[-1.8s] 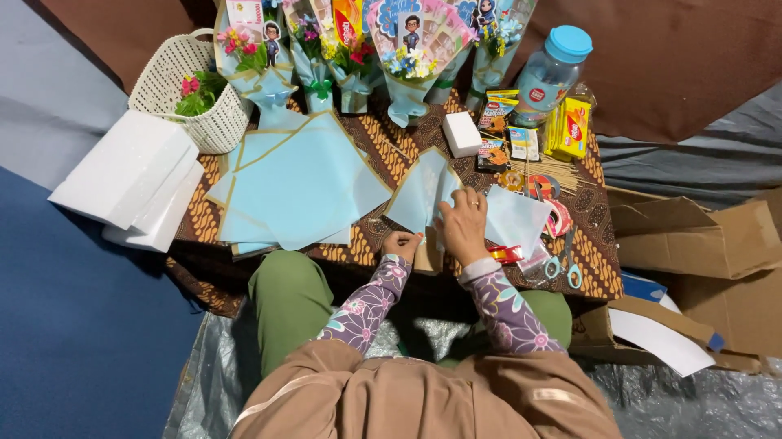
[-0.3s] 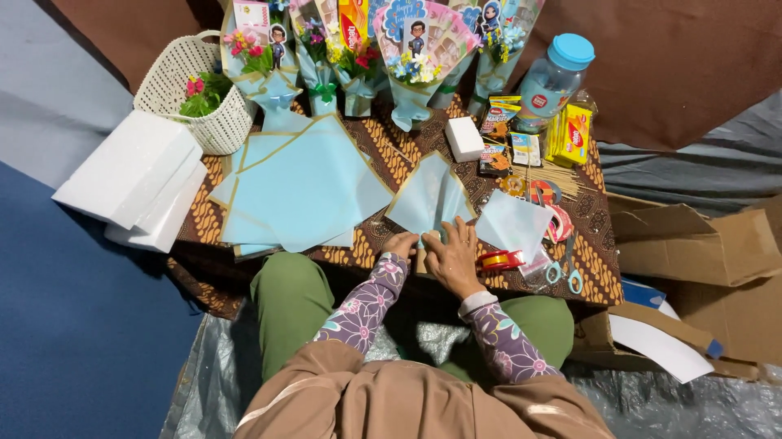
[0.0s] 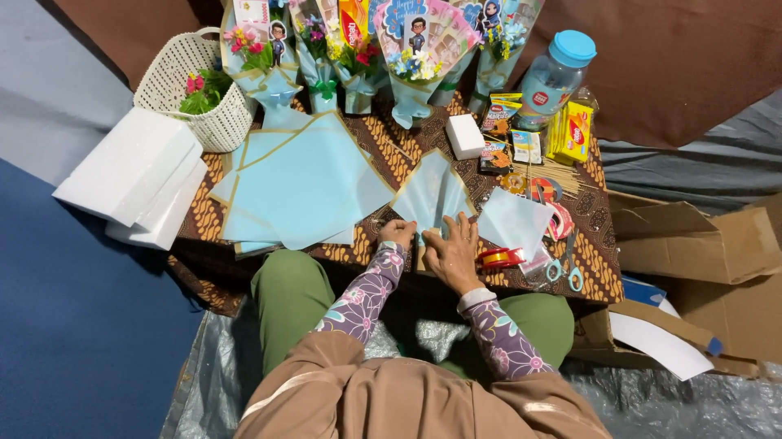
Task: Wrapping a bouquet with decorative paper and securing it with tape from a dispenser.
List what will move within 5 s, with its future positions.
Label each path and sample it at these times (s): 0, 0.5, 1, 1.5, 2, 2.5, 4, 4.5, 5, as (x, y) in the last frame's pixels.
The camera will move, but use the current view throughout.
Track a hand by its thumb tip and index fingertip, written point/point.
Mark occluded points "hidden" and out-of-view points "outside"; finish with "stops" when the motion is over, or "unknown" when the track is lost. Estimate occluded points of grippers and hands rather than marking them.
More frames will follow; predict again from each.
left hand: (417, 227)/(412, 229) (420, 227)/(417, 229) (423, 222)/(418, 225) (414, 209)/(422, 202) (406, 203)/(404, 199) (408, 225)/(393, 211) (423, 220)/(418, 222) (405, 195)/(413, 179) (386, 198)/(393, 188)

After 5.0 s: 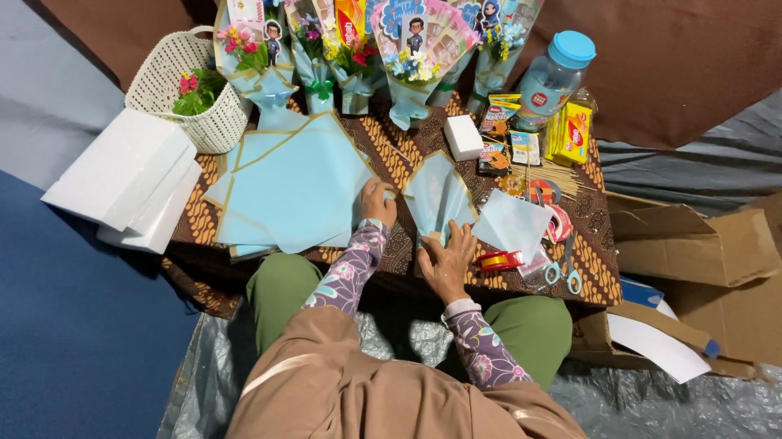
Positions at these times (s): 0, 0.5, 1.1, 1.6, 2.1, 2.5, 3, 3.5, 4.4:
light blue gold-edged bouquet wrap with cardboard base: (440, 202) (442, 203) (454, 199) (445, 174) (444, 170) (446, 165) (445, 169) (427, 170) (450, 181)
left hand: (383, 201)/(390, 191) (425, 229)/(413, 243) (443, 232)/(427, 239) (429, 230)/(428, 225) (430, 241)/(430, 233) (427, 241)/(421, 222) (422, 243)/(417, 222) (412, 240)/(411, 222) (428, 246)/(415, 227)
right hand: (420, 250)/(425, 241) (423, 253)/(425, 240) (437, 256)/(436, 240) (434, 267)/(428, 239) (439, 283)/(430, 251) (430, 278)/(447, 251) (434, 236)/(436, 229) (471, 231)/(471, 225) (421, 243)/(450, 221)

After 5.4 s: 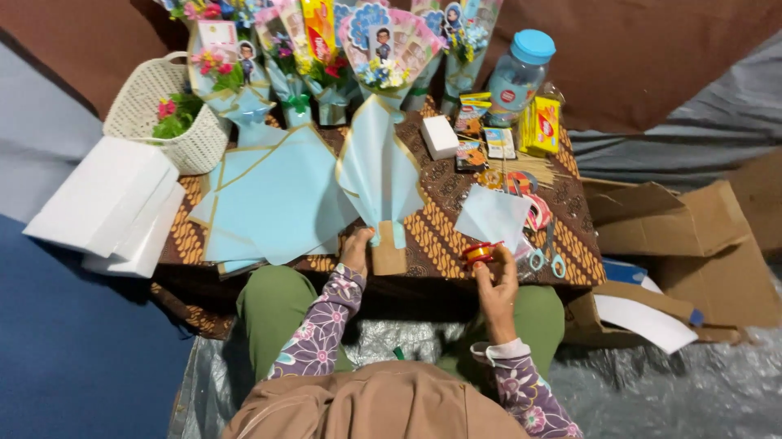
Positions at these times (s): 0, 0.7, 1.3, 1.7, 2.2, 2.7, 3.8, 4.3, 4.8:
light blue gold-edged bouquet wrap with cardboard base: (380, 183) (379, 184) (448, 178) (475, 192) (464, 193) (468, 194) (484, 193) (489, 197) (490, 197)
left hand: (377, 229)/(377, 230) (379, 236)/(379, 239) (443, 226)/(450, 227) (469, 227)/(470, 230) (457, 225)/(457, 227) (458, 225)/(459, 229) (456, 232)/(446, 233) (460, 240)/(445, 231) (461, 243)/(442, 233)
right hand: (476, 265)/(500, 245) (501, 268)/(507, 259) (488, 268)/(487, 260) (486, 275)/(486, 252) (464, 265)/(480, 257) (493, 263)/(494, 268) (515, 265)/(516, 263) (472, 247)/(472, 247) (468, 245)/(469, 246)

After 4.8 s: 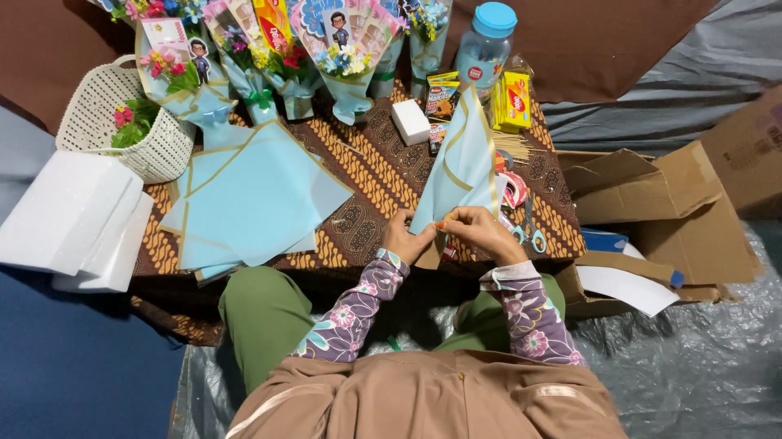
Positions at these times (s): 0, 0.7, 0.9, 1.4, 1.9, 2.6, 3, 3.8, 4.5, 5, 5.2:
light blue gold-edged bouquet wrap with cardboard base: (461, 177) (458, 179) (460, 181) (459, 183) (452, 176) (434, 169) (435, 163) (440, 171) (448, 176) stops
left hand: (436, 226)/(418, 218) (436, 229)/(415, 218) (435, 232)/(416, 219) (432, 229)/(418, 220) (426, 224)/(414, 217) (416, 214)/(408, 213) (418, 217)/(413, 219) (423, 224)/(419, 231) (413, 214)/(418, 211) (424, 221)/(422, 216) (424, 223)/(420, 218)
right hand: (442, 227)/(443, 228) (429, 222)/(435, 226) (429, 223)/(436, 228) (435, 227)/(442, 232) (433, 228)/(438, 227) (422, 239)/(425, 216) (429, 233)/(464, 210) (422, 228)/(450, 206) (424, 227)/(452, 211) (428, 225)/(443, 211) (427, 226)/(446, 213)

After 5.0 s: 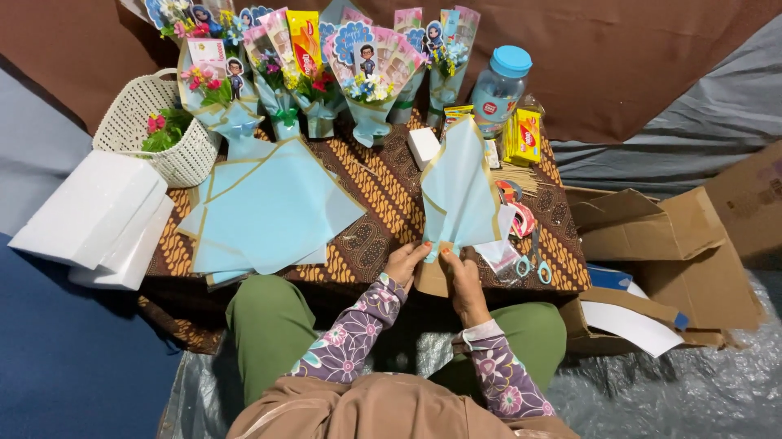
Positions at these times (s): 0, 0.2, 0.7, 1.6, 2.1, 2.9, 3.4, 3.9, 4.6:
light blue gold-edged bouquet wrap with cardboard base: (458, 201) (457, 204) (455, 202) (416, 180) (410, 177) (435, 231) (396, 182) (386, 170) (391, 187)
left hand: (434, 242)/(432, 238) (434, 244)/(430, 240) (434, 249)/(428, 243) (409, 244)/(399, 230) (396, 247)/(391, 242) (400, 270)/(401, 258) (378, 263)/(387, 249) (385, 240)/(377, 219) (340, 223)/(347, 209)
right hand: (440, 246)/(454, 234) (438, 247)/(456, 236) (433, 244)/(456, 234) (433, 253)/(455, 237) (382, 245)/(383, 245) (392, 184)/(391, 180) (426, 183)/(429, 183) (395, 261)/(406, 255) (394, 257)/(404, 254)

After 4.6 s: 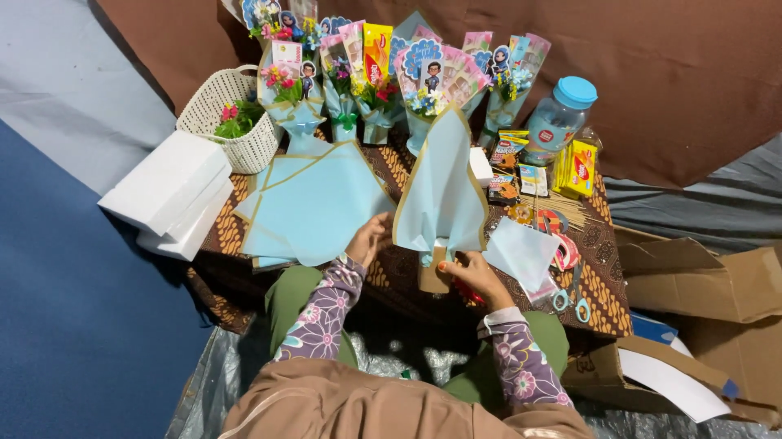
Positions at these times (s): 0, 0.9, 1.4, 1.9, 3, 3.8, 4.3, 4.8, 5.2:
light blue gold-edged bouquet wrap with cardboard base: (441, 199) (425, 203) (424, 205) (416, 207) (427, 209) (438, 217) (453, 262) (453, 261) (426, 191)
left hand: (385, 227)/(393, 214) (405, 226)/(399, 214) (388, 229)/(387, 229) (390, 238)/(390, 238) (349, 214)/(349, 208) (424, 267)/(415, 253) (401, 285)/(405, 267) (414, 281)/(417, 267) (401, 242)/(403, 246)
right hand: (434, 268)/(443, 266) (433, 275)/(441, 266) (432, 279)/(440, 267) (432, 274)/(436, 254) (428, 284)/(433, 272) (463, 218)/(474, 188) (447, 225)/(443, 224) (439, 228)/(429, 222) (451, 234)/(446, 228)

